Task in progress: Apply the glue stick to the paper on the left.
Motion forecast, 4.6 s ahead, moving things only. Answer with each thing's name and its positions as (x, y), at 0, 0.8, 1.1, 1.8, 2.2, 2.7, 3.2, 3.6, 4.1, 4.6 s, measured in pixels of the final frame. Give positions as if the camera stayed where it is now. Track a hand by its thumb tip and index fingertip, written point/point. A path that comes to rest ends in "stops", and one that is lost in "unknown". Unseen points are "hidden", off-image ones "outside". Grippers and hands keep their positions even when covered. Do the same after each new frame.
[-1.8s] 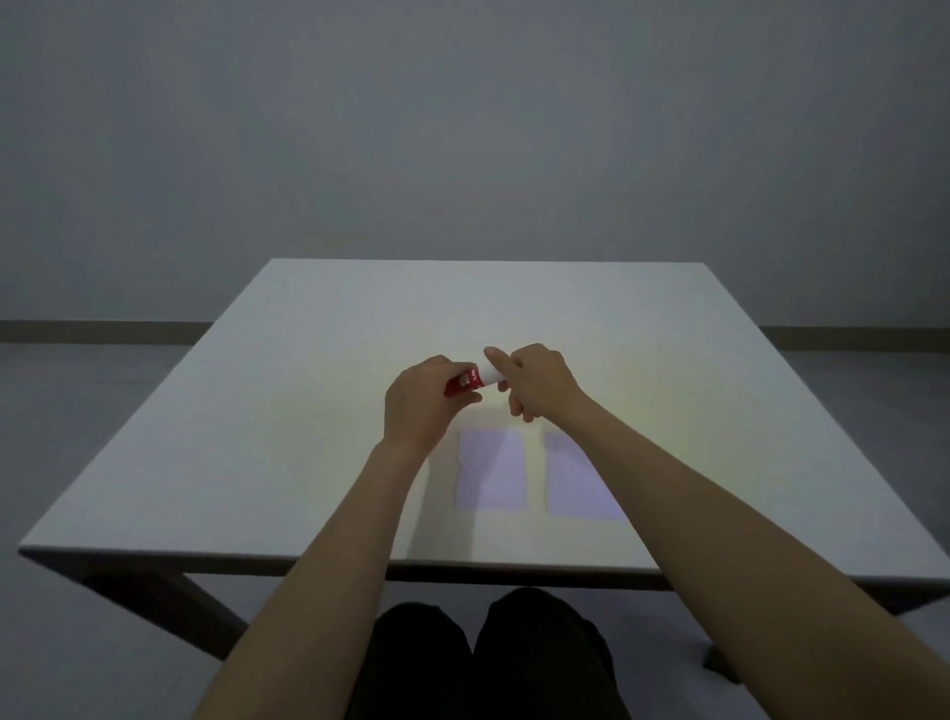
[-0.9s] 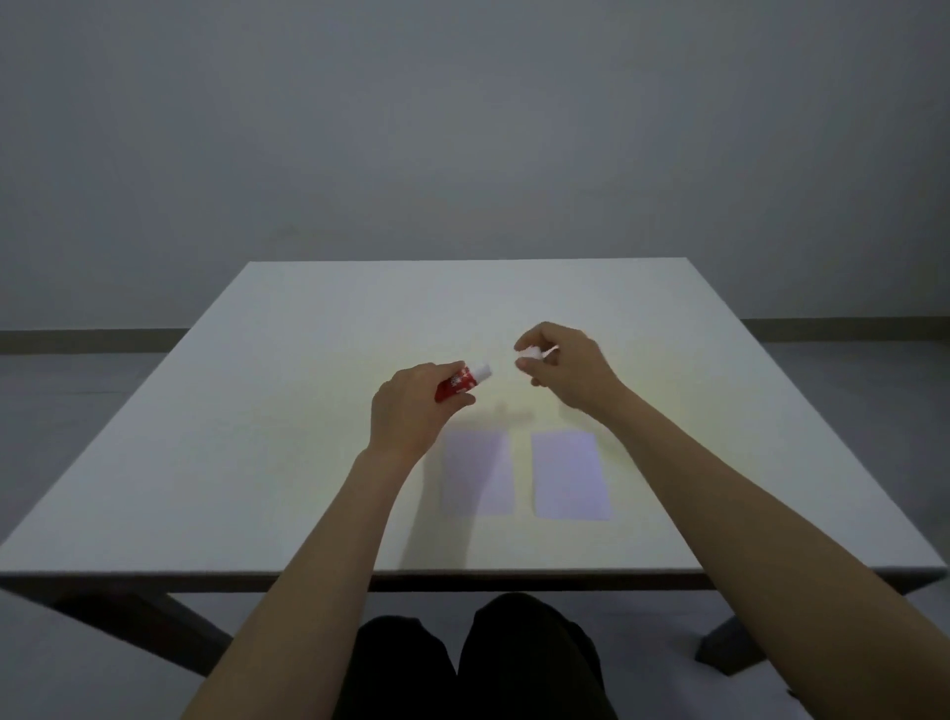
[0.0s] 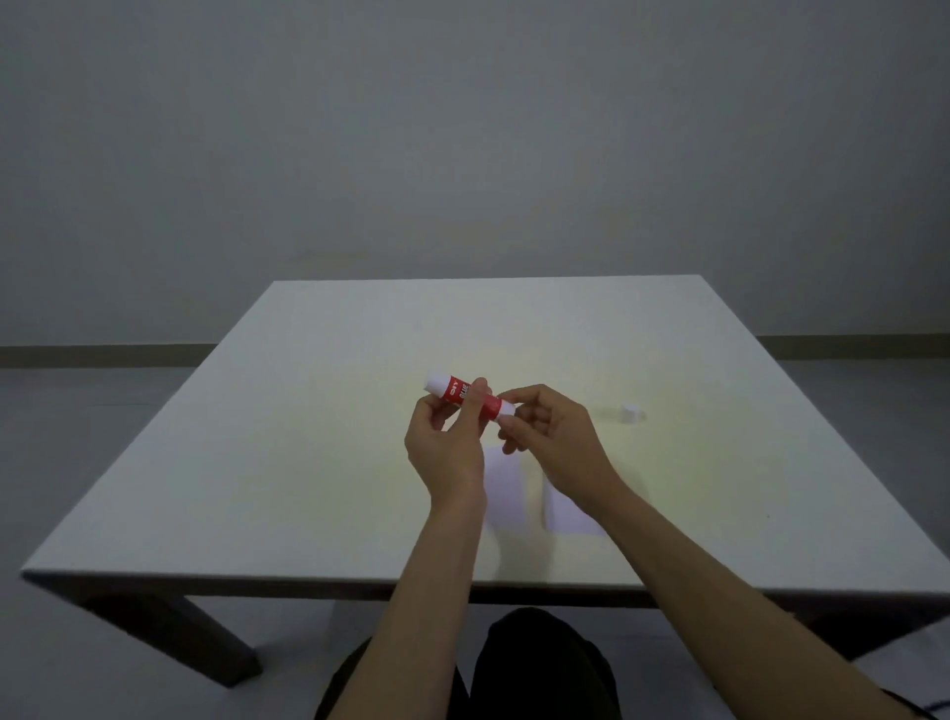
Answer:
red glue stick: (471, 396) (509, 407) (542, 426) (551, 420) (502, 455) (504, 483) (534, 486) (574, 454) (642, 470) (533, 525)
left hand: (479, 380)/(467, 388) (526, 393)/(525, 394) (553, 421)/(557, 410) (463, 470)/(469, 416) (471, 516)/(471, 447) (469, 517)/(470, 446) (470, 516)/(471, 445) (470, 512)/(470, 441) (471, 461)/(466, 432) (524, 507)/(536, 503)
right hand: (501, 419)/(499, 402) (547, 408)/(541, 435) (539, 453)/(569, 466) (554, 418)/(546, 411) (503, 453)/(495, 432) (508, 479)/(491, 459) (538, 486)/(518, 465) (581, 461)/(566, 436) (649, 477)/(626, 472) (539, 528)/(511, 533)

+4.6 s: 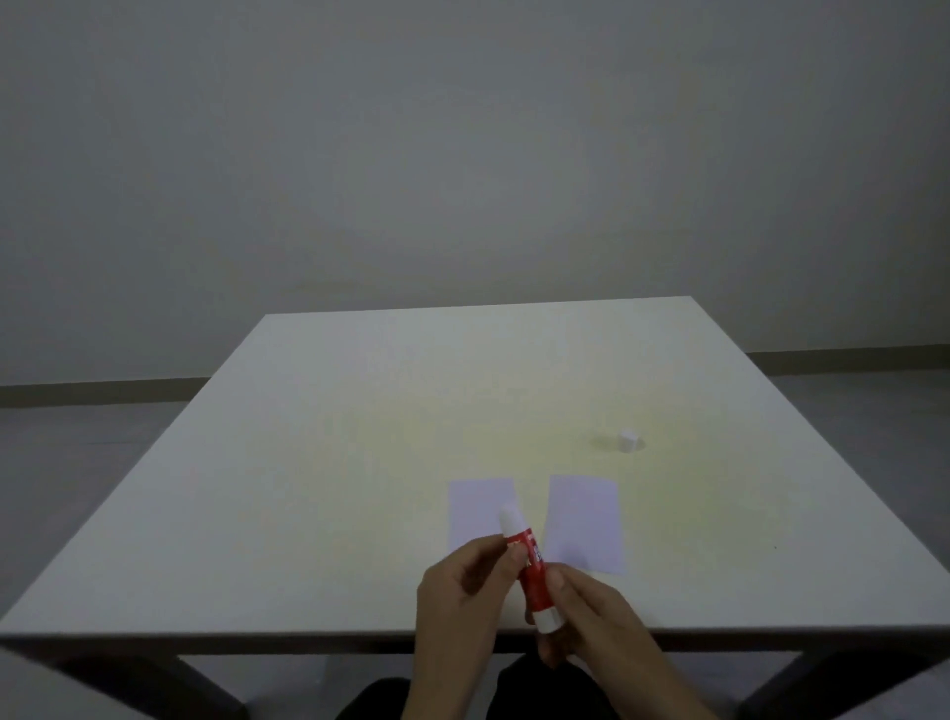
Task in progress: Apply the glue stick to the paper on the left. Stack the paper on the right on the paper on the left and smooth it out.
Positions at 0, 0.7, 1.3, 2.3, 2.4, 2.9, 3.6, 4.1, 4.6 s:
red glue stick: (530, 570) (398, 426) (407, 433) stops
pale purple paper sheet: (481, 515) (481, 515) (481, 515) (472, 491) (498, 495) (578, 479) (589, 508) (587, 513) (589, 519)
left hand: (520, 549)/(532, 546) (397, 412)/(391, 420) (407, 423)/(399, 428) (429, 540)/(440, 536) (461, 538)/(471, 538) (527, 479)/(539, 485) (553, 502)/(552, 505) (557, 507)/(554, 512) (562, 510)/(547, 508)
right hand: (537, 572)/(507, 579) (504, 542)/(494, 514) (536, 562)/(527, 539) (480, 529)/(484, 538) (527, 488)/(521, 501) (633, 490)/(618, 486) (621, 520)/(622, 535) (624, 526)/(624, 536) (629, 531)/(636, 523)

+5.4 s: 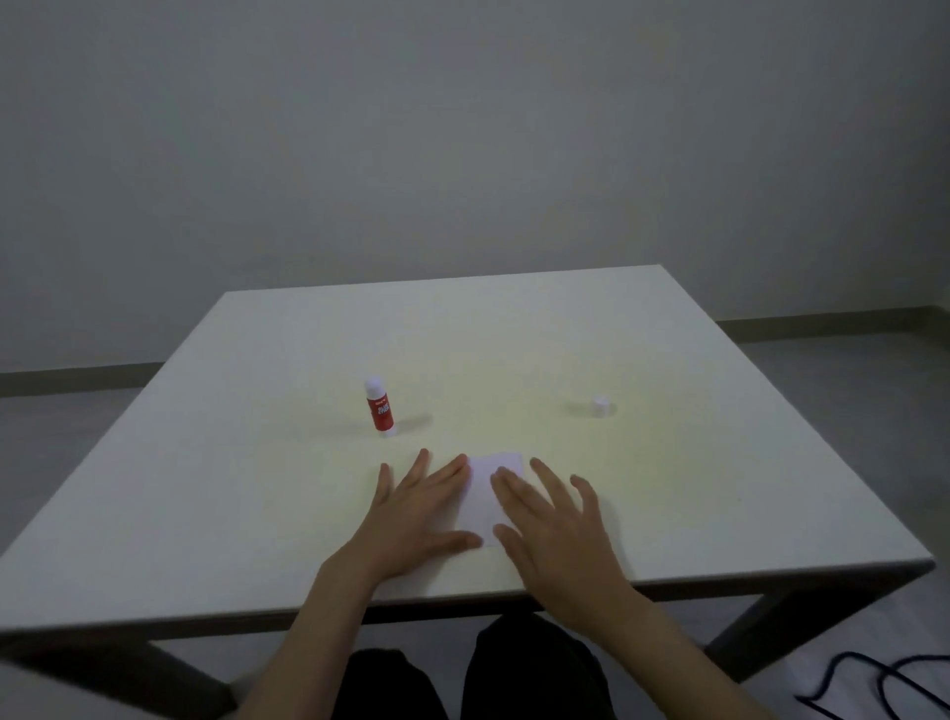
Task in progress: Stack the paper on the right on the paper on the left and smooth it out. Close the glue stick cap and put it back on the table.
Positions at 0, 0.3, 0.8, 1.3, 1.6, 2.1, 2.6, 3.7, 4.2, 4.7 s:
red glue stick: (380, 408) (380, 408) (380, 408) (380, 408) (380, 408) (380, 408) (380, 408) (482, 420) (473, 427) (471, 425)
left hand: (479, 532)/(465, 455) (482, 534)/(473, 450) (481, 535)/(470, 450) (481, 535)/(472, 452) (481, 536)/(469, 451) (481, 535)/(470, 452) (376, 409)/(344, 389) (499, 411)/(505, 399) (479, 403)/(489, 394) (482, 410)/(483, 399)
right hand: (500, 511)/(502, 492) (488, 498)/(487, 460) (502, 507)/(498, 446) (476, 563)/(472, 480) (487, 511)/(482, 448) (501, 509)/(503, 440) (504, 496)/(511, 424) (471, 460)/(490, 451) (493, 449)/(472, 471) (465, 459)/(465, 458)

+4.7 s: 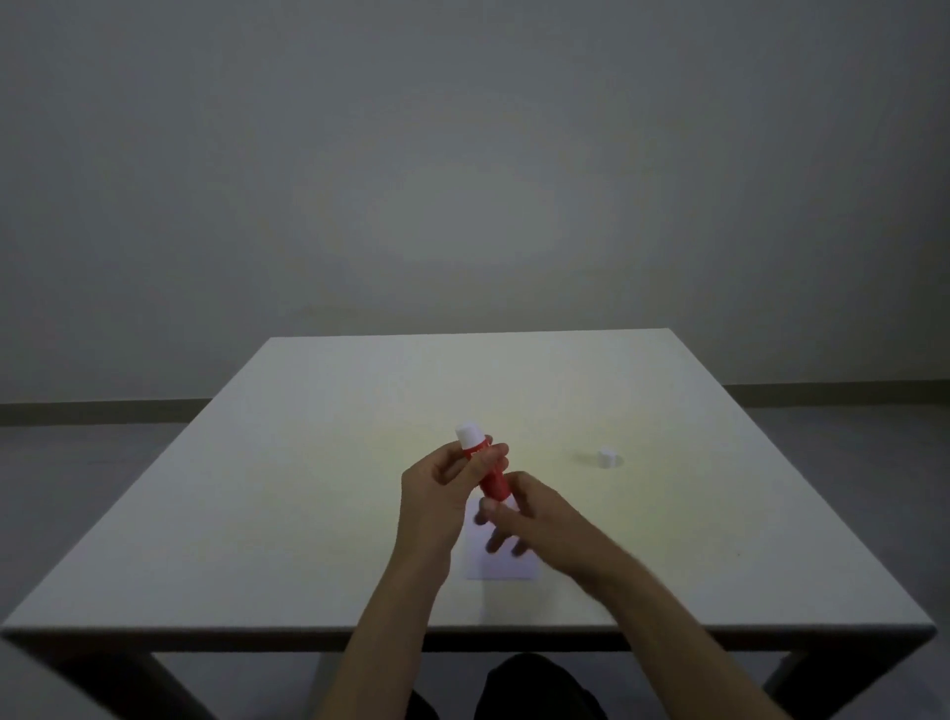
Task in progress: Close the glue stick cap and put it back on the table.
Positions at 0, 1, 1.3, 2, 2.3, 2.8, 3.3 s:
red glue stick: (485, 463) (431, 479) (458, 481) (475, 503) (455, 452) (421, 437) (420, 452)
white glue stick cap: (607, 457) (545, 457) (520, 457) (502, 490) (456, 435) (418, 421) (420, 436)
left hand: (495, 448)/(497, 438) (453, 461)/(461, 468) (479, 477)/(483, 458) (502, 514)/(488, 489) (479, 461)/(440, 450) (443, 440)/(410, 437) (442, 454)/(412, 451)
right hand: (478, 493)/(478, 493) (606, 469)/(598, 453) (518, 466)/(512, 450) (494, 461)/(514, 485) (545, 453)/(521, 488) (567, 501)/(549, 538) (572, 513)/(555, 539)

